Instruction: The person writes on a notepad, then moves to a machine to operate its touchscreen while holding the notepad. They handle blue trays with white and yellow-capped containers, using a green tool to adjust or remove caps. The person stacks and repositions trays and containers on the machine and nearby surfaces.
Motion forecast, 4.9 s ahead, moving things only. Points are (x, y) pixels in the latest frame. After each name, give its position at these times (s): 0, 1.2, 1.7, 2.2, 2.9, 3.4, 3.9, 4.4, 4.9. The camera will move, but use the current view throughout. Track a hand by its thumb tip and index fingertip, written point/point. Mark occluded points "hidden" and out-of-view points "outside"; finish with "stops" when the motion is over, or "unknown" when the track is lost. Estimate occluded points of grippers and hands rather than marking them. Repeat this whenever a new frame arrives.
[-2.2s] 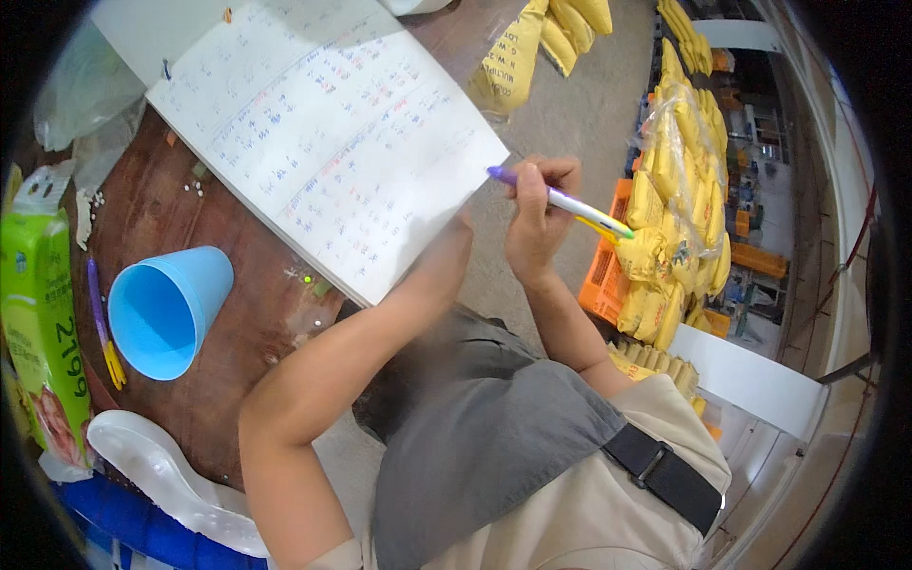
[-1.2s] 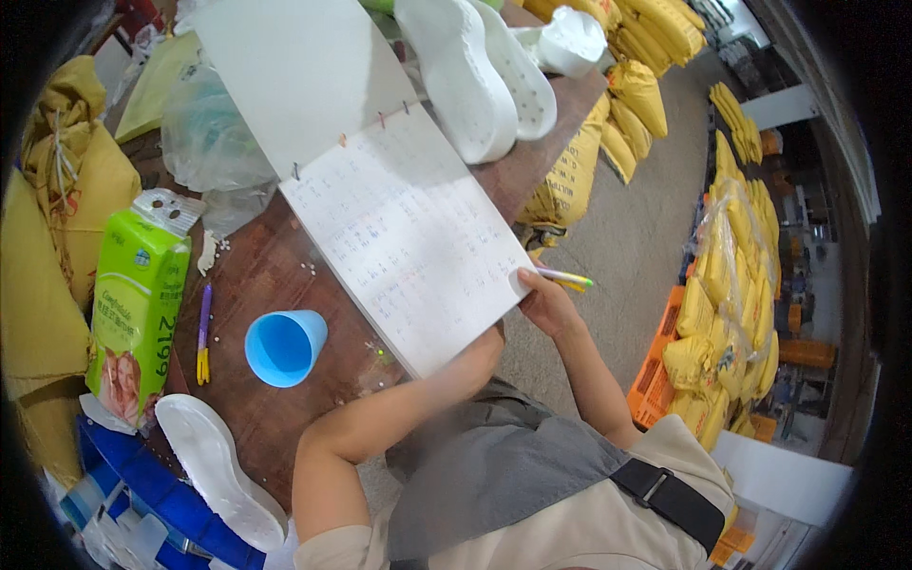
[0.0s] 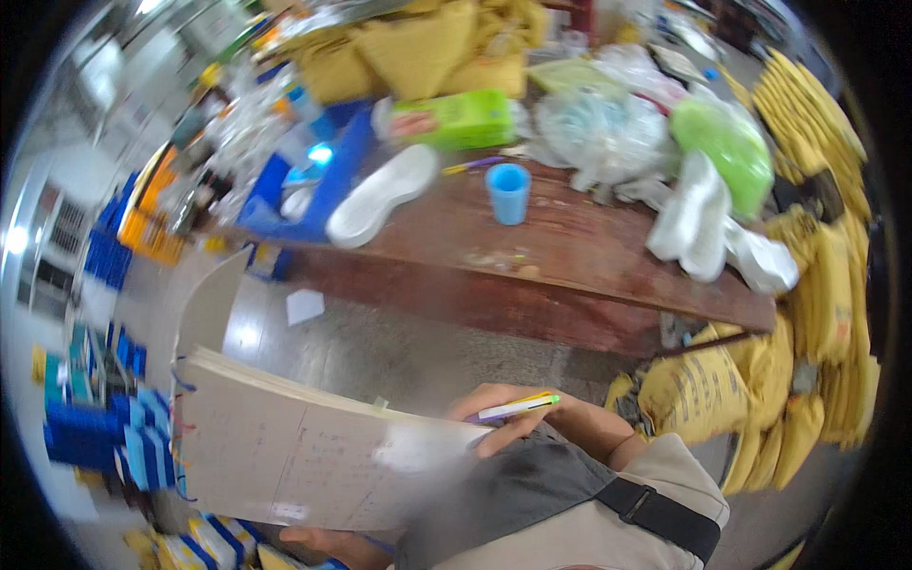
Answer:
white ring-bound notepad: (314, 456) (153, 325) (123, 306) (111, 290) (105, 281) (95, 284) (92, 292) (85, 316) (83, 339)
purple and white pen with yellow-green end: (513, 408) (143, 283) (126, 278) (116, 268) (111, 261) (99, 267) (99, 269) (93, 297) (85, 315)
left hand: (287, 496)/(282, 466) (146, 355)/(161, 355) (121, 326)/(131, 326) (110, 305)/(114, 305) (106, 295)/(112, 295) (95, 293)/(100, 294) (93, 300)/(94, 301) (86, 316)/(87, 318) (85, 337)/(86, 340)
right hand: (484, 459)/(441, 436) (138, 299)/(138, 296) (123, 288)/(123, 289) (114, 276)/(114, 278) (109, 266)/(111, 270) (98, 271)/(99, 275) (98, 270)/(100, 273) (93, 298)/(95, 298) (85, 316)/(86, 317)

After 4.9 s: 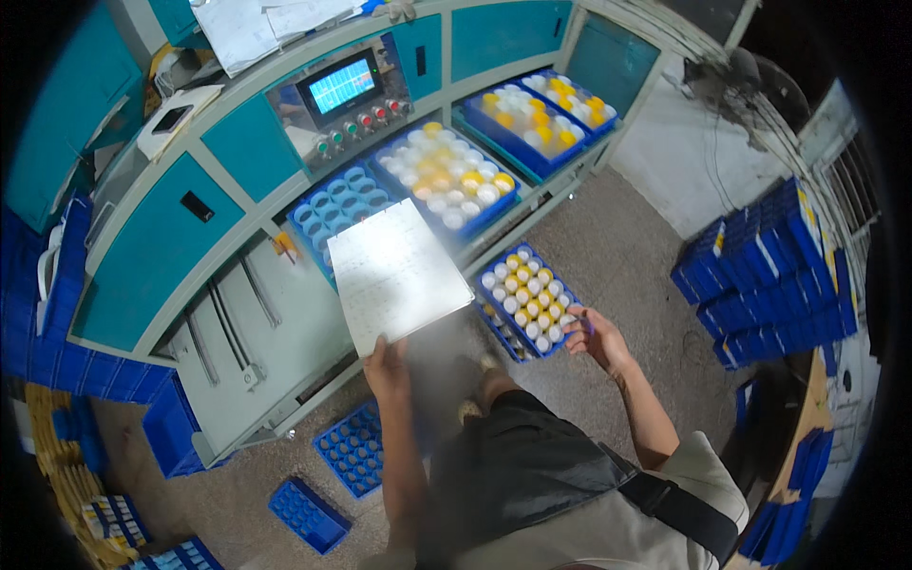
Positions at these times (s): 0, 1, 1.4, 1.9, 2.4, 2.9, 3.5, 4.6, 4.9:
white ring-bound notepad: (398, 274) (378, 205) stops
purple and white pen with yellow-green end: (584, 322) (372, 107) (371, 104) (370, 100) (372, 99) (371, 98) (347, 104) (357, 106) (345, 105)
left hand: (381, 337)/(373, 326) (313, 254)/(286, 251) (285, 277)/(264, 270) (293, 284)/(277, 274) (308, 284)/(287, 281) (380, 261)/(364, 272) (360, 248)/(343, 255) (264, 274)/(247, 273) (268, 271)/(251, 269)
right hand: (585, 312)/(571, 311) (369, 113)/(364, 106) (373, 109)/(366, 105) (369, 104)/(363, 100) (372, 103)/(364, 95) (369, 102)/(364, 97) (346, 109)/(339, 102) (358, 110)/(351, 101) (346, 110)/(339, 102)

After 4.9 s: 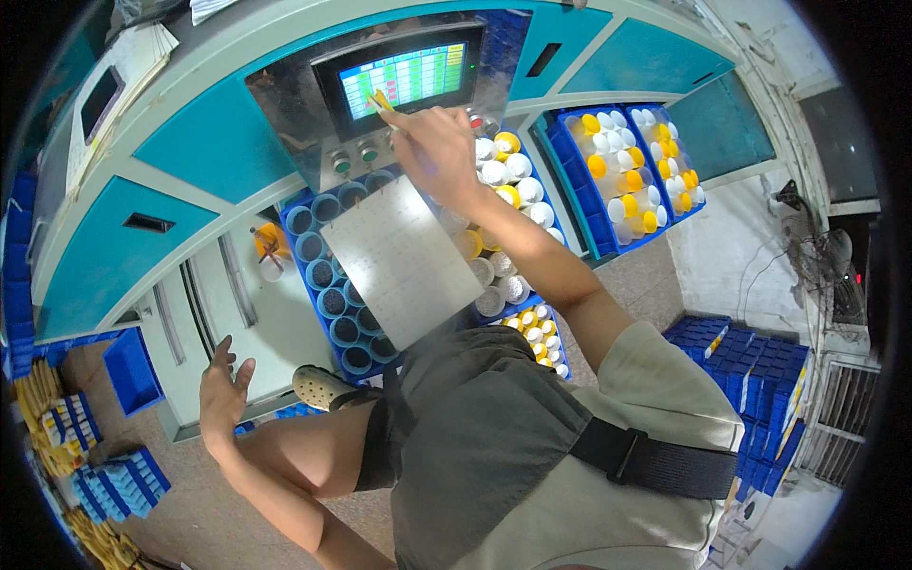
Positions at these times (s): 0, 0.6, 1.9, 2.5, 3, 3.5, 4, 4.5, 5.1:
purple and white pen with yellow-green end: (399, 128) (424, 141) (447, 124) (466, 121) (466, 128) (400, 111) (455, 196) (477, 249) (481, 241)
left hand: (250, 362)/(227, 340) (253, 354)/(226, 330) (254, 344)/(231, 321) (254, 344)/(229, 319) (254, 343)/(229, 319) (255, 344)/(233, 319) (287, 352)/(266, 325) (381, 333)/(370, 325) (382, 322)/(374, 311)
right hand: (398, 137)/(389, 121) (427, 143)/(417, 128) (444, 125)/(437, 108) (460, 122)/(456, 107) (463, 130)/(458, 116) (402, 126)/(394, 108) (448, 205)/(444, 184) (465, 264)/(470, 252) (466, 260)/(470, 246)

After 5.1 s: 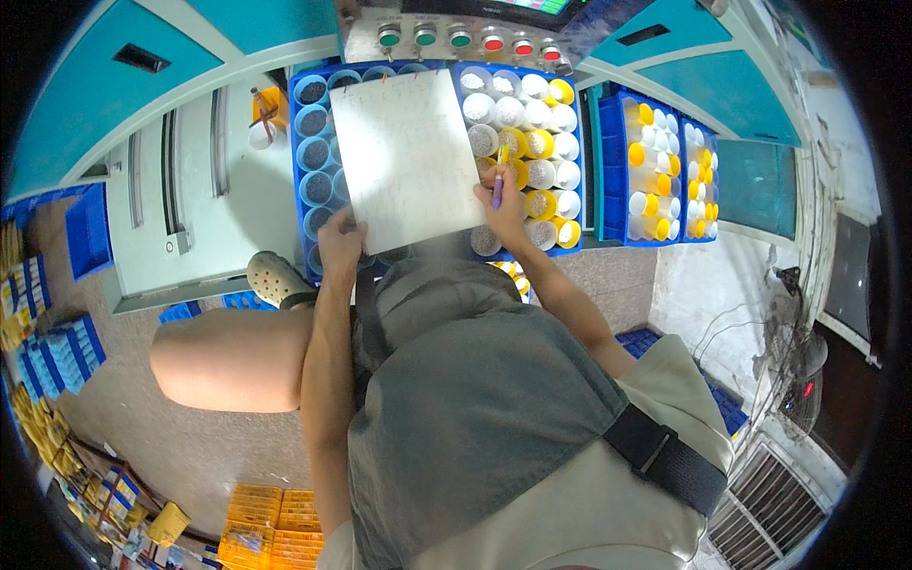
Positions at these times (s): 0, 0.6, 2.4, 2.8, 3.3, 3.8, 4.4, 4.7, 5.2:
purple and white pen with yellow-green end: (500, 175) (500, 168) (494, 170) (495, 169) (494, 169) (495, 170) (493, 170) (493, 171) (550, 90)
left hand: (365, 224)/(359, 210) (386, 251)/(363, 219) (366, 242)/(367, 211) (366, 237)/(366, 209) (367, 237)/(367, 210) (373, 234)/(375, 203) (388, 234)/(392, 200) (384, 234)/(379, 205) (376, 236)/(367, 212)
right hand: (476, 189)/(487, 176) (489, 180)/(492, 165) (487, 183)/(487, 170) (486, 182)/(487, 169) (487, 185)/(486, 170) (486, 186)/(487, 169) (487, 186)/(486, 169) (487, 187)/(487, 171) (530, 103)/(545, 77)

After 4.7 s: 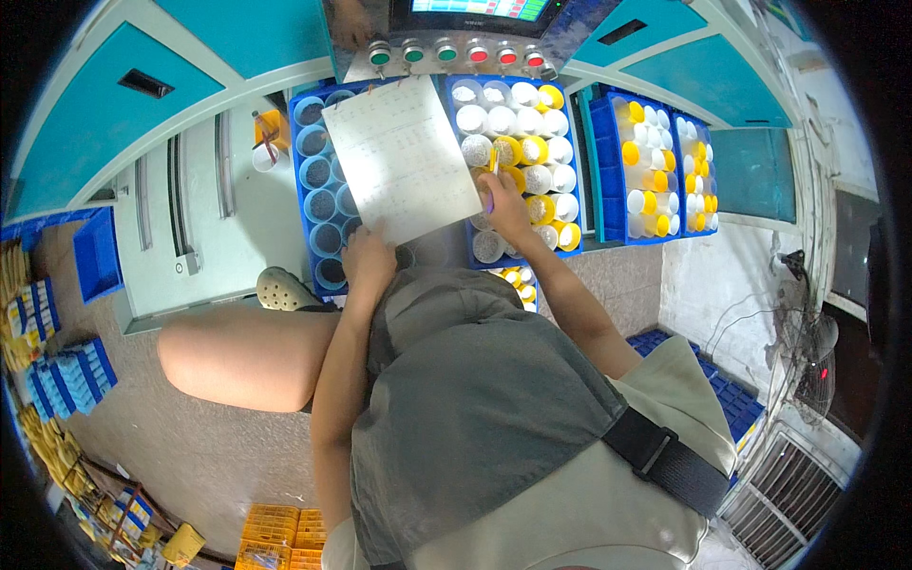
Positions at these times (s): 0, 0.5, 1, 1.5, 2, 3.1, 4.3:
purple and white pen with yellow-green end: (490, 180) (534, 94) (515, 32) (490, 42) (501, 47) (536, 73) (522, 34)
right hand: (486, 195)/(484, 180) (516, 108)/(527, 82) (500, 36)/(504, 13) (481, 44)/(478, 23) (491, 47)/(493, 29) (521, 79)/(524, 59) (513, 40)/(510, 20)

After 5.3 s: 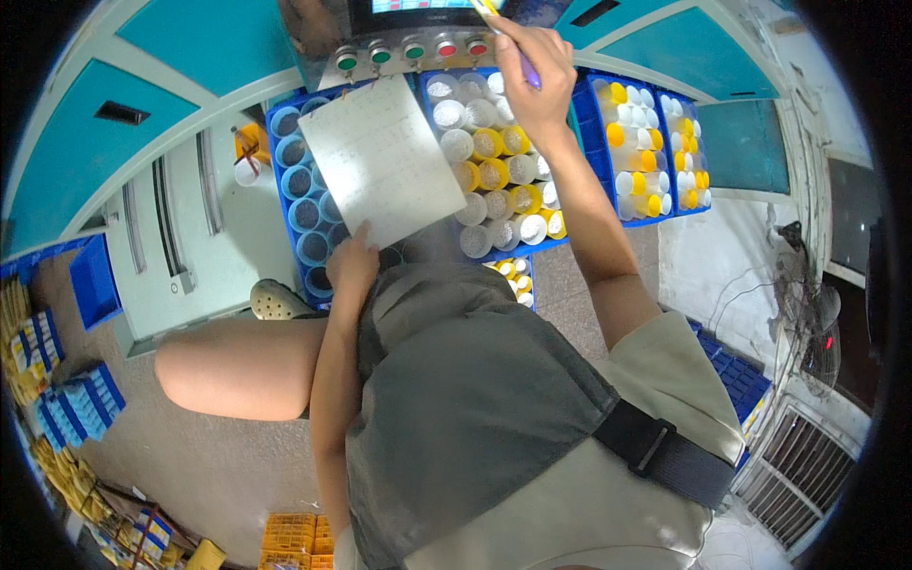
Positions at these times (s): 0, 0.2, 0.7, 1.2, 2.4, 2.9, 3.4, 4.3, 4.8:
purple and white pen with yellow-green end: (507, 40) (513, 51) (511, 26) (501, 39) (503, 37) (454, 13) (466, 24) (445, 19) (446, 34)
left hand: (372, 249)/(365, 223) (376, 248)/(370, 220) (374, 251)/(369, 220) (376, 250)/(370, 219) (378, 247)/(375, 219) (379, 248)/(375, 219) (381, 248)/(375, 219) (379, 246)/(370, 215) (352, 248)/(332, 230)
right hand: (501, 41)/(493, 23) (507, 55)/(501, 38) (506, 33)/(502, 13) (501, 43)/(494, 27) (492, 42)/(486, 25) (453, 23)/(445, 2) (463, 30)/(455, 10) (436, 25)/(428, 7) (443, 37)/(433, 22)

